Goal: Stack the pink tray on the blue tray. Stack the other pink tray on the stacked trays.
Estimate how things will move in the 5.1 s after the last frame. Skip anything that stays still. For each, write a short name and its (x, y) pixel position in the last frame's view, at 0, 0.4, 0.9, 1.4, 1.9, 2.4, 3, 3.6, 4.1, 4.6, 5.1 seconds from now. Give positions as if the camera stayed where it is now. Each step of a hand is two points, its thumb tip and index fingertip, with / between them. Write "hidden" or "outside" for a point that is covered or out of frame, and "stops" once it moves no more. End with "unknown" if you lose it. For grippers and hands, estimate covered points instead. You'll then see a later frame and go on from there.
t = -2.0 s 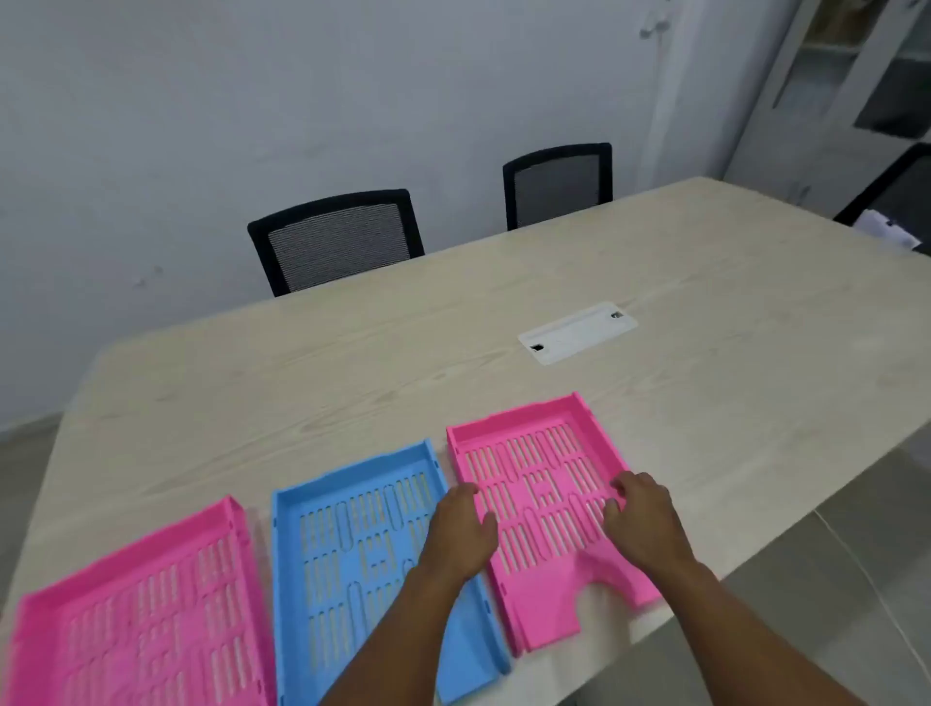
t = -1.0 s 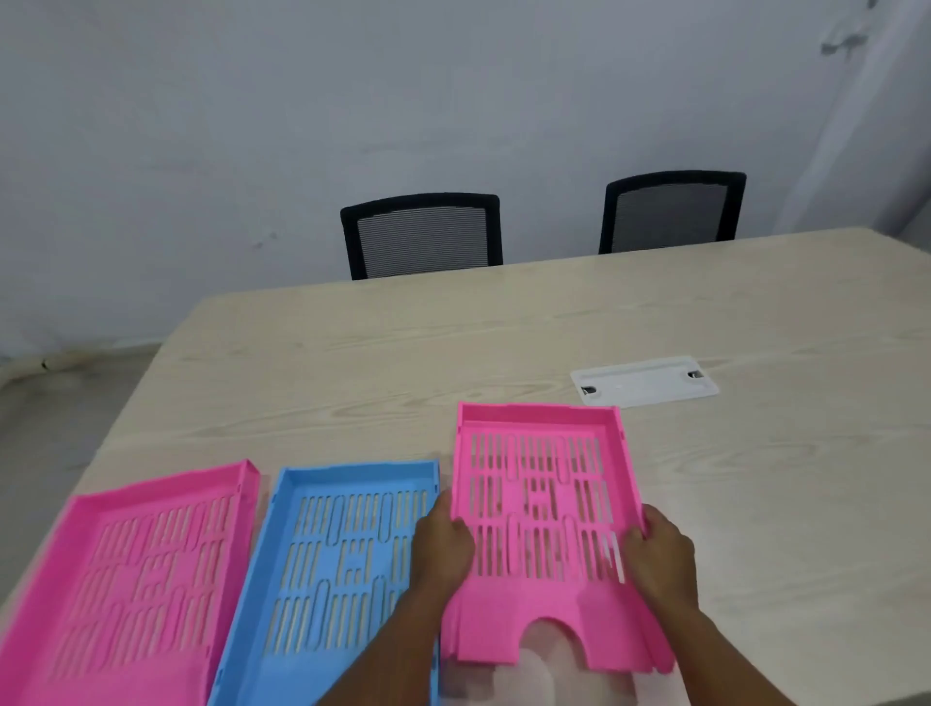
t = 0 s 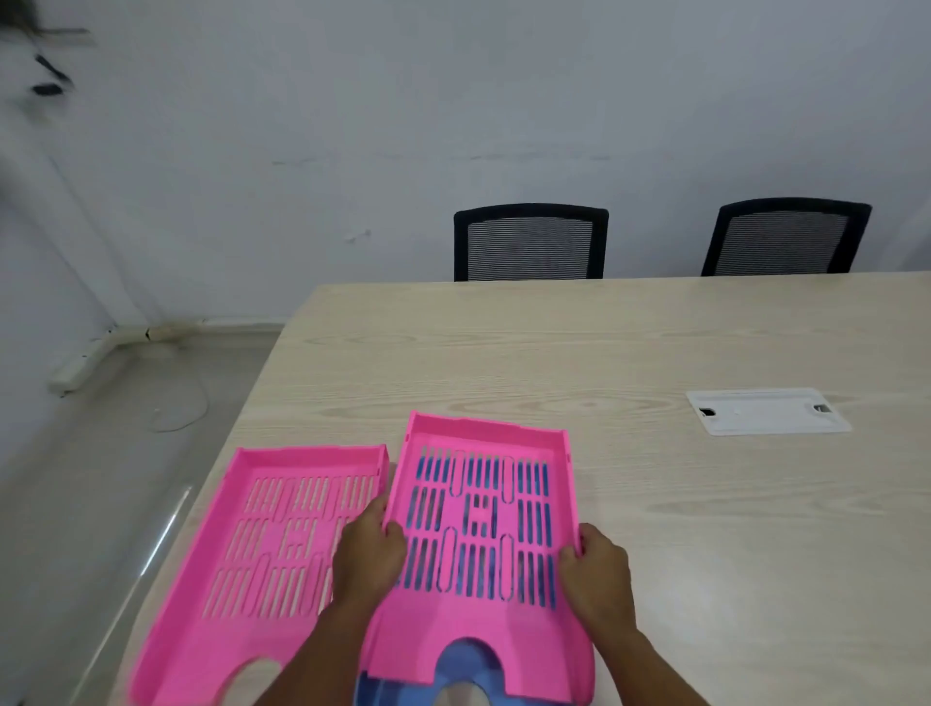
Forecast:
pink plastic letter tray: (479, 542) (471, 559) (480, 558) (558, 547) (564, 545) (567, 533) (570, 542) stops
blue plastic letter tray: (471, 579) (471, 579) (471, 579) (554, 570) (559, 568) (563, 558) stops
pink plastic letter tray: (284, 562) (284, 562) (284, 562) (284, 562) (284, 562) (284, 562) (284, 562) (294, 561) (321, 532) (439, 474) (569, 511)
left hand: (388, 524)/(391, 494) (379, 548)/(371, 517) (394, 547)/(386, 530) (473, 540)/(485, 528) (480, 545)/(492, 541) (486, 525)/(496, 521) (362, 507)/(368, 495) (206, 599)/(167, 572) (194, 568)/(210, 545) (337, 493)/(335, 474) (485, 533)/(484, 513)
right hand: (573, 555)/(565, 562) (563, 565)/(554, 565) (571, 564)/(559, 553) (658, 558)/(645, 562) (660, 556)/(648, 562) (664, 536)/(652, 523) (531, 482)/(524, 470) (347, 580)/(376, 554) (401, 531)/(396, 541) (532, 472)/(528, 462) (677, 513)/(664, 506)

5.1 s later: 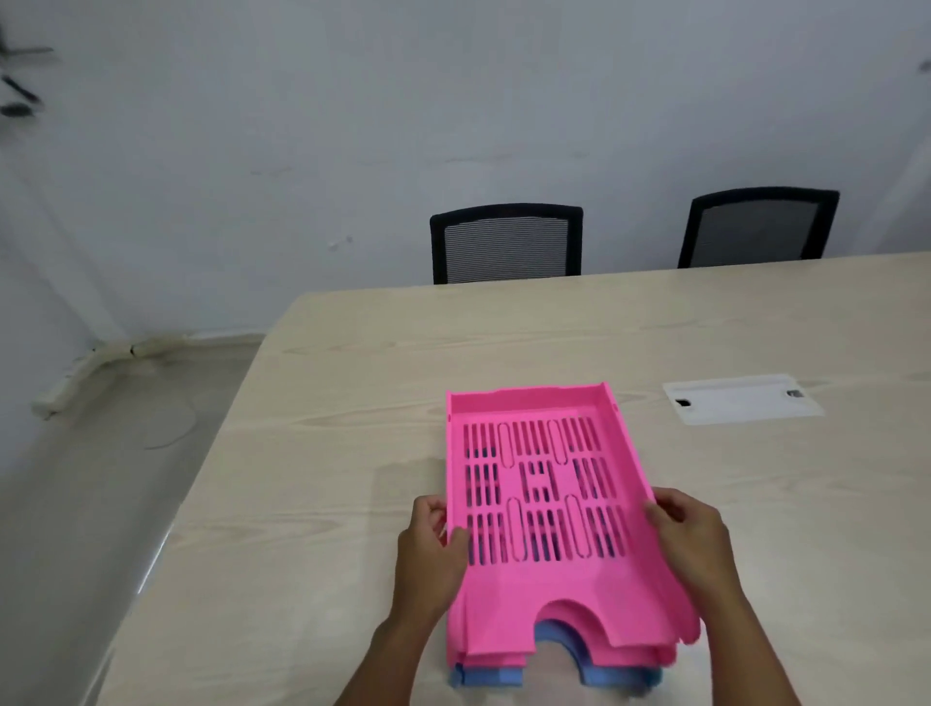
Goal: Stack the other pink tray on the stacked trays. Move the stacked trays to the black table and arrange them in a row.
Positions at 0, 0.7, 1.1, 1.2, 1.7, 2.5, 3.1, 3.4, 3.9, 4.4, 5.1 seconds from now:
pink plastic letter tray: (550, 560) (550, 560) (542, 547) (542, 547) (538, 546) outside outside outside outside outside outside
blue plastic letter tray: (545, 568) (545, 568) (540, 564) (541, 563) (537, 564) outside outside outside outside outside outside
pink plastic letter tray: (543, 508) (543, 514) (542, 513) (541, 511) (534, 514) outside outside outside outside outside outside
left hand: (457, 534)/(455, 514) (457, 530)/(458, 512) (470, 499)/(463, 496) (471, 495)/(468, 496) (463, 518)/(470, 518) outside outside outside unknown
right hand: (644, 504)/(632, 498) (644, 514)/(635, 511) (638, 506)/(623, 504) (637, 504)/(623, 500) (629, 496)/(611, 496) (164, 613)/(141, 631) outside outside outside outside outside

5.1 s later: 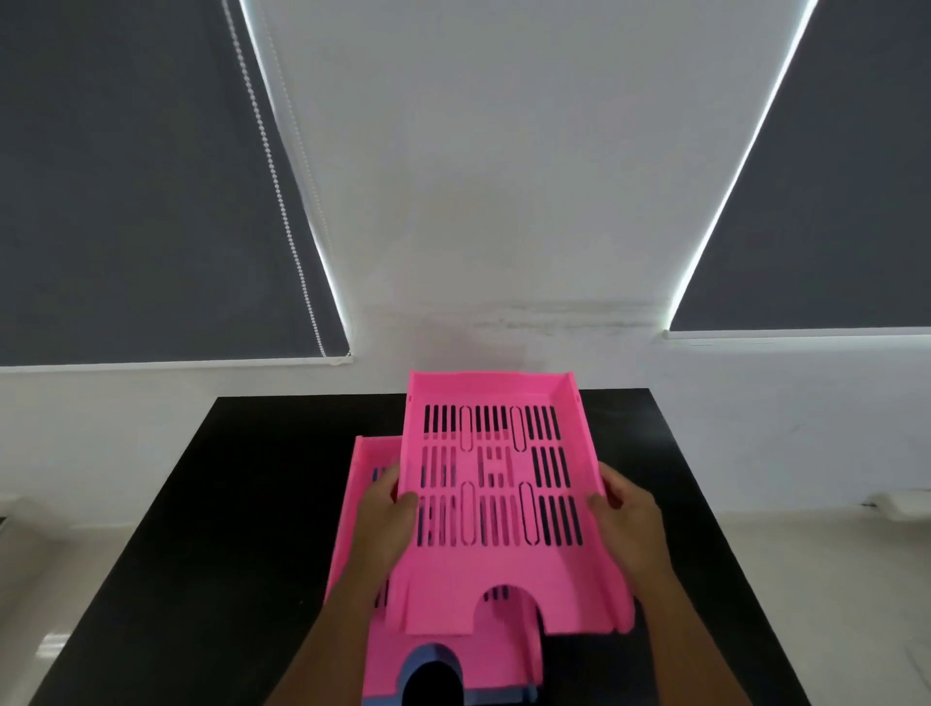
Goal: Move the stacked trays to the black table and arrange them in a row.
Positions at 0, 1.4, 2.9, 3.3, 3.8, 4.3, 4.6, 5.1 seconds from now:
pink plastic letter tray: (431, 560) (431, 560) (231, 570) (238, 582) (231, 579) (266, 578) (271, 573) (283, 552)
blue plastic letter tray: (435, 582) (435, 582) (435, 582) (435, 582) (435, 582) (439, 565) (443, 562) (447, 543)
pink plastic letter tray: (498, 492) (645, 551) (579, 542) (579, 542) (579, 542) (607, 545) (593, 539) (590, 522)
left hand: (414, 494)/(434, 468) (555, 508)/(545, 476) (106, 585)/(140, 556) (128, 587)/(152, 574) (316, 546)/(297, 520) (360, 582)/(345, 532) (365, 575)/(349, 531) (368, 551)/(354, 509)
right hand: (584, 494)/(574, 468) (694, 517)/(693, 502) (301, 551)/(291, 541) (311, 559)/(289, 555) (475, 528)/(491, 514) (514, 561)/(554, 535) (520, 557)/(529, 545) (524, 544)/(525, 551)

